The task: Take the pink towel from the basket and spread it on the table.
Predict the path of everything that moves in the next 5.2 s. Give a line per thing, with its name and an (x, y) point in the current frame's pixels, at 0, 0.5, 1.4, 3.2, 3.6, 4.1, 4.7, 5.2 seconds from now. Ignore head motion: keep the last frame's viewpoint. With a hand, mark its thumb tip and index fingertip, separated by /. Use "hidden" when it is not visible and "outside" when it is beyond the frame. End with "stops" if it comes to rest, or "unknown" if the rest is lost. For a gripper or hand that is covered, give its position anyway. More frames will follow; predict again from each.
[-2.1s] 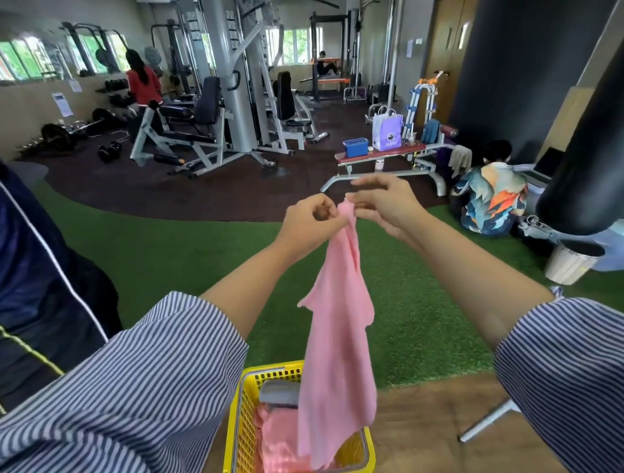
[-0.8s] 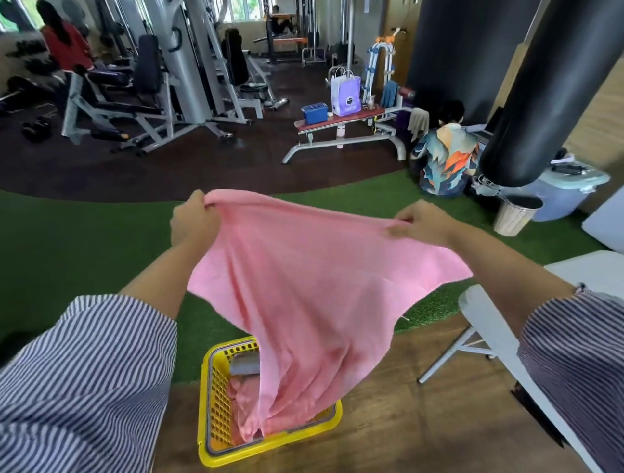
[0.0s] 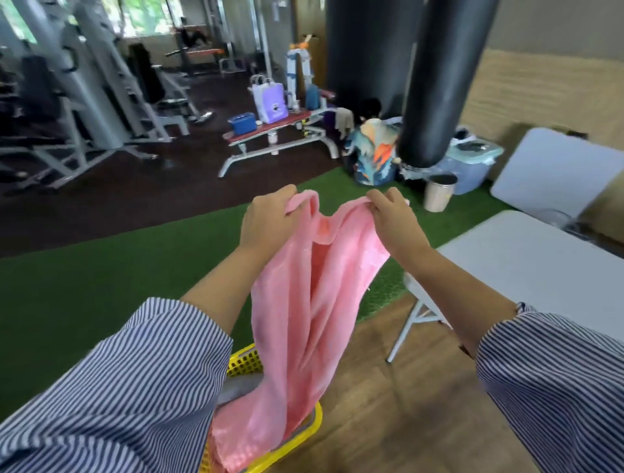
pink towel: (304, 322) (406, 329) (422, 308) (382, 265) (407, 220) (394, 262) (432, 287) (440, 294)
left hand: (301, 201)/(287, 213) (508, 212)/(488, 224) (477, 171)/(470, 176) (386, 160)/(382, 165) (412, 105)/(410, 111) (409, 168)/(404, 172) (434, 251)/(443, 247) (517, 301)/(501, 305)
right hand: (378, 206)/(375, 204) (613, 232)/(599, 226) (534, 179)/(528, 179) (488, 175)/(488, 178) (520, 112)/(515, 107) (508, 163)/(507, 159) (548, 224)/(535, 223) outside/(611, 252)

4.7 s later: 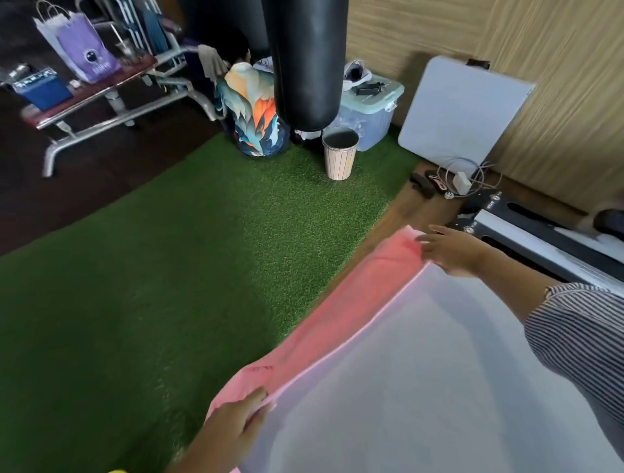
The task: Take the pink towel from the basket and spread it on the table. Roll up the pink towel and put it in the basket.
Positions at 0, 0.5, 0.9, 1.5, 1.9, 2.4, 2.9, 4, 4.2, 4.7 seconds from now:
pink towel: (331, 320) (347, 345) (374, 372) (447, 468) outside outside outside outside stops
left hand: (270, 406)/(279, 407) outside outside outside unknown
right hand: (455, 269)/(437, 268) (568, 332)/(544, 326) outside outside outside unknown

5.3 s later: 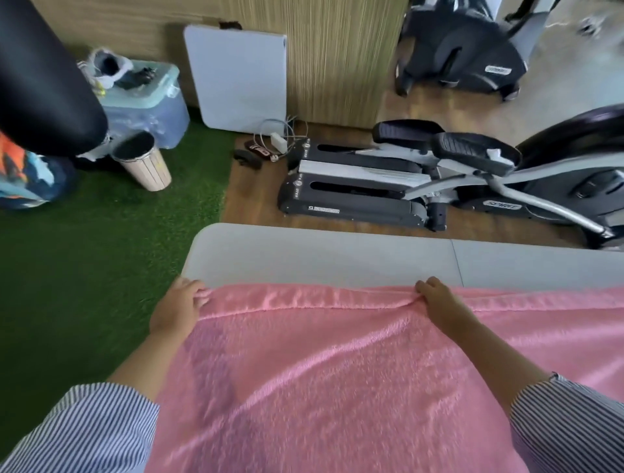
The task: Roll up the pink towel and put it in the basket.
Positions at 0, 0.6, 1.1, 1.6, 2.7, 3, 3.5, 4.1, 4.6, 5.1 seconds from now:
pink towel: (409, 380) (380, 331) (381, 334) outside outside outside outside outside outside outside
left hand: (198, 297)/(202, 294) (189, 223)/(181, 212) (236, 244)/(212, 228) (287, 260)/(273, 248) outside outside outside outside outside outside
right hand: (427, 297)/(421, 297) (403, 235)/(396, 223) (407, 246)/(411, 228) (436, 281)/(438, 258) outside outside outside outside outside outside

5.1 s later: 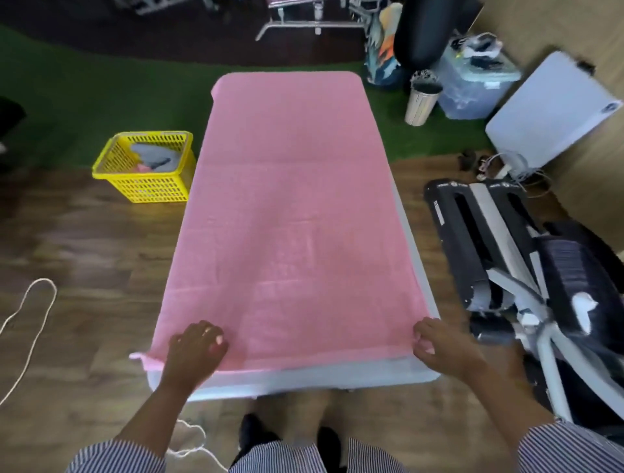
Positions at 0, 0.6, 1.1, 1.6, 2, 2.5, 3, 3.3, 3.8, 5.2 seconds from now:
pink towel: (293, 210) (307, 220) (293, 222) (286, 223) (282, 221) (280, 219) (281, 216) stops
left hand: (223, 348)/(217, 354) (217, 369)/(218, 364) (162, 380)/(172, 371) (165, 386)/(175, 378) (158, 367)/(165, 363) (160, 375)/(172, 365) (158, 377)/(177, 362) (152, 389)/(174, 369) (147, 385)/(159, 368) (155, 381)/(178, 363)
right hand: (420, 347)/(422, 342) (466, 372)/(461, 368) (461, 378)/(454, 371) (458, 383)/(450, 380) (447, 367)/(444, 365) (432, 373)/(427, 367) (440, 381)/(430, 365) (432, 365)/(430, 365) (438, 373)/(429, 365) (425, 365)/(425, 366)

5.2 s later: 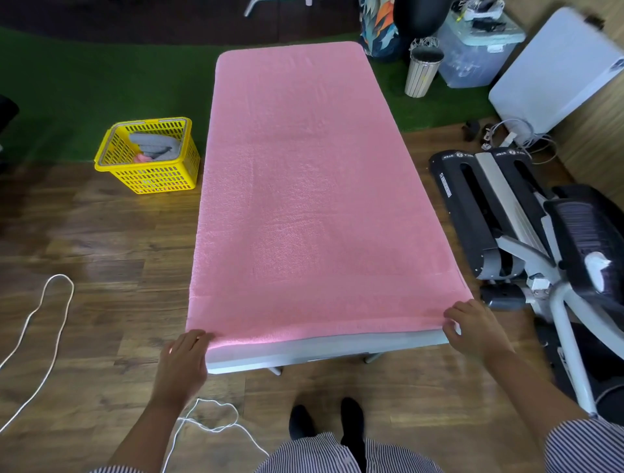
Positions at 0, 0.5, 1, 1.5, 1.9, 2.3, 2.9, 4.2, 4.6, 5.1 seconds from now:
left hand: (196, 353)/(216, 336) (198, 347)/(206, 335) (196, 344)/(203, 336) (207, 347)/(219, 334) (197, 352)/(217, 331) (204, 350)/(226, 325) (207, 348)/(228, 322) (209, 325)/(220, 311) (218, 320)/(225, 310) (213, 322)/(223, 309)
right hand: (451, 324)/(451, 325) (465, 336)/(455, 321) (467, 332)/(468, 331) (461, 331)/(453, 319) (452, 325)/(451, 321) (458, 329)/(441, 307) (442, 309)/(444, 316) (455, 305)/(440, 289) (451, 312)/(440, 298) (456, 309)/(443, 296)

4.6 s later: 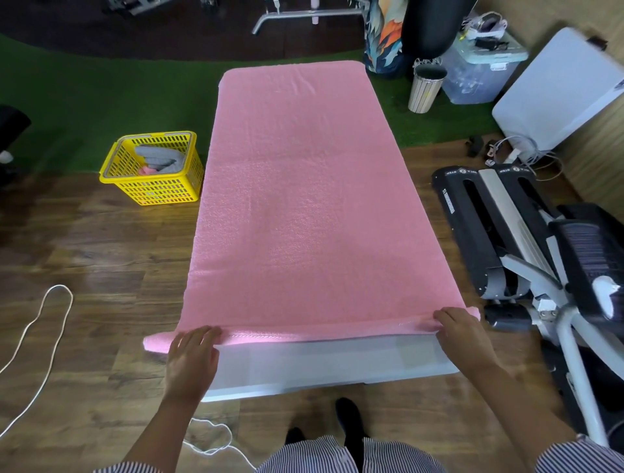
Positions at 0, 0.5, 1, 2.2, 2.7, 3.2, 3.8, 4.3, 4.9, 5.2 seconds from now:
pink towel: (307, 207) (306, 208) (305, 209) (306, 209) (306, 213) (306, 209) (305, 211) (310, 218) (306, 221) (305, 220)
left hand: (208, 346)/(216, 334) (203, 348)/(214, 333) (213, 343)/(216, 343) (211, 341)/(217, 330) (213, 339)/(219, 330) (219, 340)/(232, 325) (232, 334)/(233, 321) (224, 355)/(234, 326) (195, 342)/(199, 329) (202, 342)/(207, 333)
right hand: (452, 342)/(441, 326) (457, 338)/(443, 324) (443, 337)/(441, 333) (452, 339)/(441, 326) (448, 337)/(440, 327) (438, 338)/(431, 323) (439, 333)/(428, 314) (454, 329)/(445, 325) (457, 330)/(443, 318) (449, 344)/(443, 324)

